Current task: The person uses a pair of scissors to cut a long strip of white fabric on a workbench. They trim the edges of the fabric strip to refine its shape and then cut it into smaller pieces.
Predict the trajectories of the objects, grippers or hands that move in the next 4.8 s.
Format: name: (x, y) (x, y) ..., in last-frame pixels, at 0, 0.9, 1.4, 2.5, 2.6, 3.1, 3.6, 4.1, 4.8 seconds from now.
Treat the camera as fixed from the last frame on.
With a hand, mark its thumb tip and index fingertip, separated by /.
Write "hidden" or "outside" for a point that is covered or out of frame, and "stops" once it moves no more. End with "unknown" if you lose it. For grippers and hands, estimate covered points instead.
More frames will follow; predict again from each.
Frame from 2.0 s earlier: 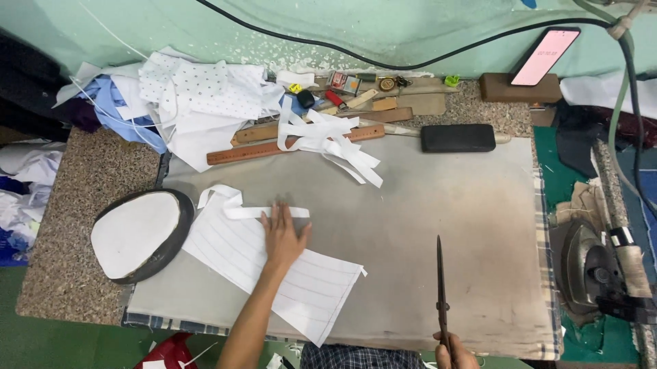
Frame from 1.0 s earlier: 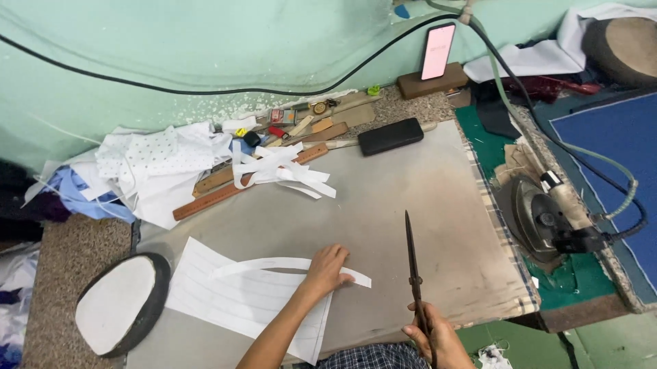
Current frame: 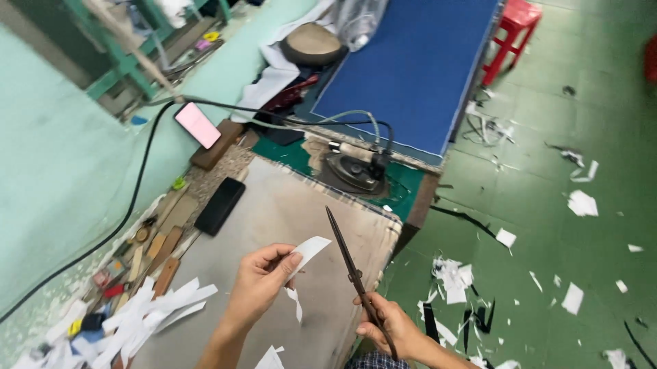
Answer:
large dark tailor's scissors: (355, 276) outside outside outside outside outside outside (239, 367) outside
long white fabric strip: (292, 287) outside outside outside outside outside outside outside outside
left hand: (299, 256)/(303, 261) (435, 348)/(424, 356) (285, 343)/(282, 355) outside outside outside outside outside outside
right hand: (355, 329)/(353, 307) outside outside outside outside outside outside outside outside

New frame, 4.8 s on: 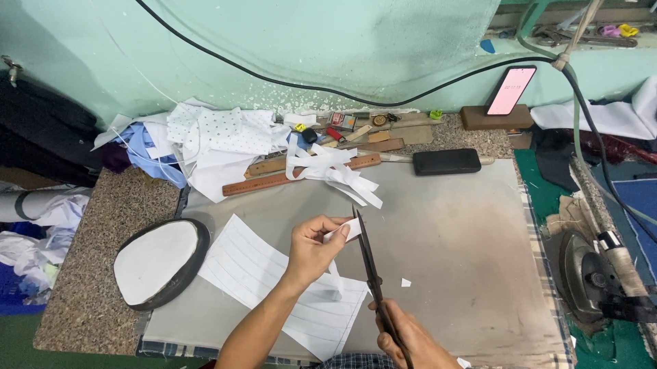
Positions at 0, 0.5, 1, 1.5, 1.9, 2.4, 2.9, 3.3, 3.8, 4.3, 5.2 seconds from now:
large dark tailor's scissors: (375, 281) (376, 282) (376, 283) (376, 283) (377, 283) (390, 274) (376, 271) (375, 278) (380, 279) (381, 280) (387, 282)
long white fabric strip: (333, 262) (335, 261) (334, 264) (334, 264) (334, 264) (335, 269) (354, 260) (355, 260) (354, 262) (355, 261) (345, 260)
left hand: (347, 228)/(343, 238) (345, 224)/(343, 235) (346, 224)/(342, 236) (346, 224)/(341, 237) (346, 224)/(342, 236) (351, 230)/(354, 236) (353, 232)/(356, 238) (348, 225)/(349, 236) (354, 227)/(355, 235) stops
right hand: (380, 333)/(365, 317) (373, 333)/(368, 318) (379, 322)/(370, 320) (378, 320)/(369, 320) (377, 331)/(371, 320) (385, 318)/(385, 309) (379, 322)/(369, 304) (380, 327)/(367, 319) (383, 328)/(374, 318) (385, 325)/(378, 322) (393, 321)/(384, 327)

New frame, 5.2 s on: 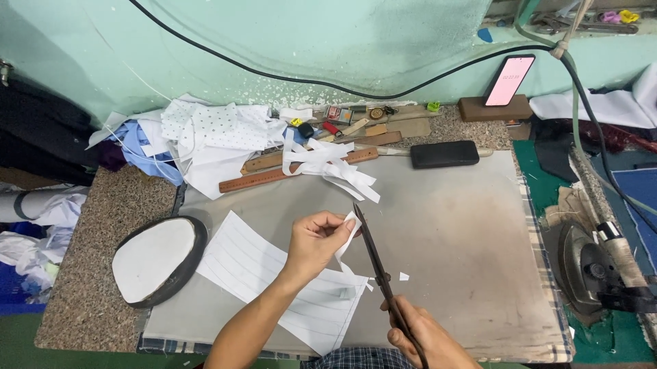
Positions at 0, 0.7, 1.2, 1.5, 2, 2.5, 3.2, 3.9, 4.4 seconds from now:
long white fabric strip: (340, 257) (338, 257) (336, 258) (336, 258) (335, 258) (335, 259) (334, 259) (333, 259) (354, 256)
right hand: (389, 317)/(380, 323) (389, 325)/(379, 322) (390, 328)/(382, 323) (389, 328)/(381, 324) (391, 330)/(381, 323) (390, 333)/(378, 324) (387, 330)/(383, 323) (388, 328)/(383, 326) (379, 322)/(363, 323)

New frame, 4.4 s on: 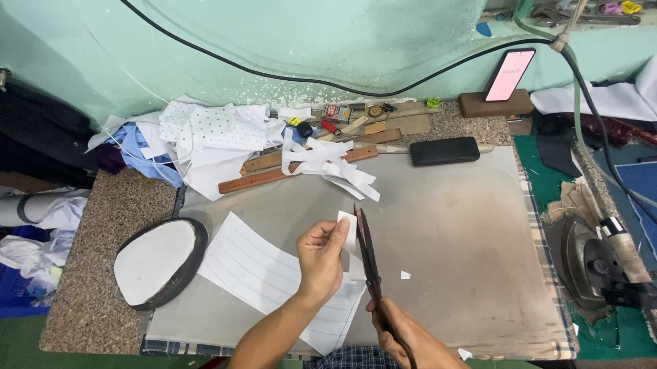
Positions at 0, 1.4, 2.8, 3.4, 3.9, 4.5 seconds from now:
long white fabric strip: (352, 256) (356, 259) (357, 259) (356, 259) (323, 259) (327, 260)
right hand: (378, 322)/(363, 323) (374, 326)/(369, 320) (371, 327)/(366, 319) (380, 315)/(367, 320) (387, 334)/(377, 326) (380, 332)/(374, 322)

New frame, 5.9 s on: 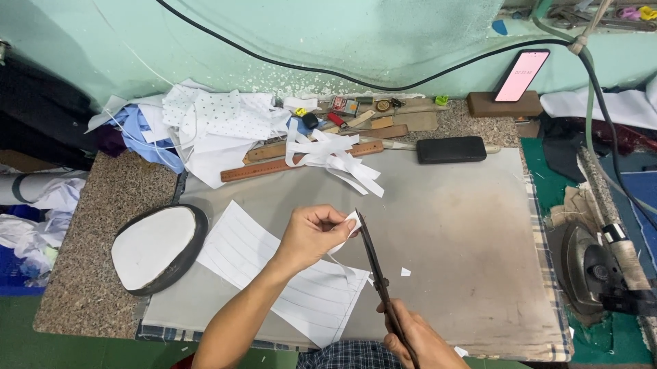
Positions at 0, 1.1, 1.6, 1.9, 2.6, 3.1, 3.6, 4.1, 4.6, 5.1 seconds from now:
long white fabric strip: (332, 254) (331, 254) (331, 255) (343, 255) (358, 258) (357, 255) (358, 255) (356, 255) (355, 255) (343, 259)
right hand: (383, 331)/(375, 318) (387, 333)/(379, 321) (387, 329)/(381, 323) (391, 299)/(367, 324) (375, 328)/(367, 321) (383, 332)/(370, 318) (378, 323)/(368, 313) stops

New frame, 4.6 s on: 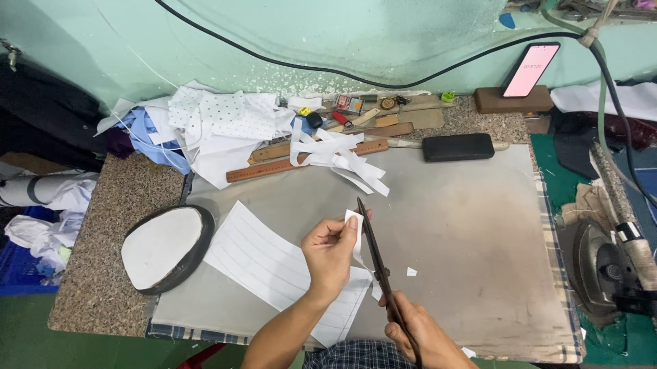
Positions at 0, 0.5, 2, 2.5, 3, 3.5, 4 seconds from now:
large dark tailor's scissors: (381, 274) (382, 275) (423, 266) (416, 262) (433, 230) (440, 230) (465, 248)
long white fabric strip: (357, 255) (345, 259) (310, 246) (304, 244) (382, 282) (376, 273) (371, 263)
left hand: (352, 220)/(352, 235) (352, 219)/(349, 231) (275, 210)/(259, 205) (353, 262)/(342, 263) (383, 287)/(380, 286) (384, 284)/(413, 272) (403, 275)/(397, 275)
right hand: (383, 321)/(379, 313) (386, 324)/(379, 312) (417, 306)/(417, 302) (406, 307)/(415, 294) (395, 286)/(415, 267) (398, 272)/(417, 261) (409, 279)/(434, 272)

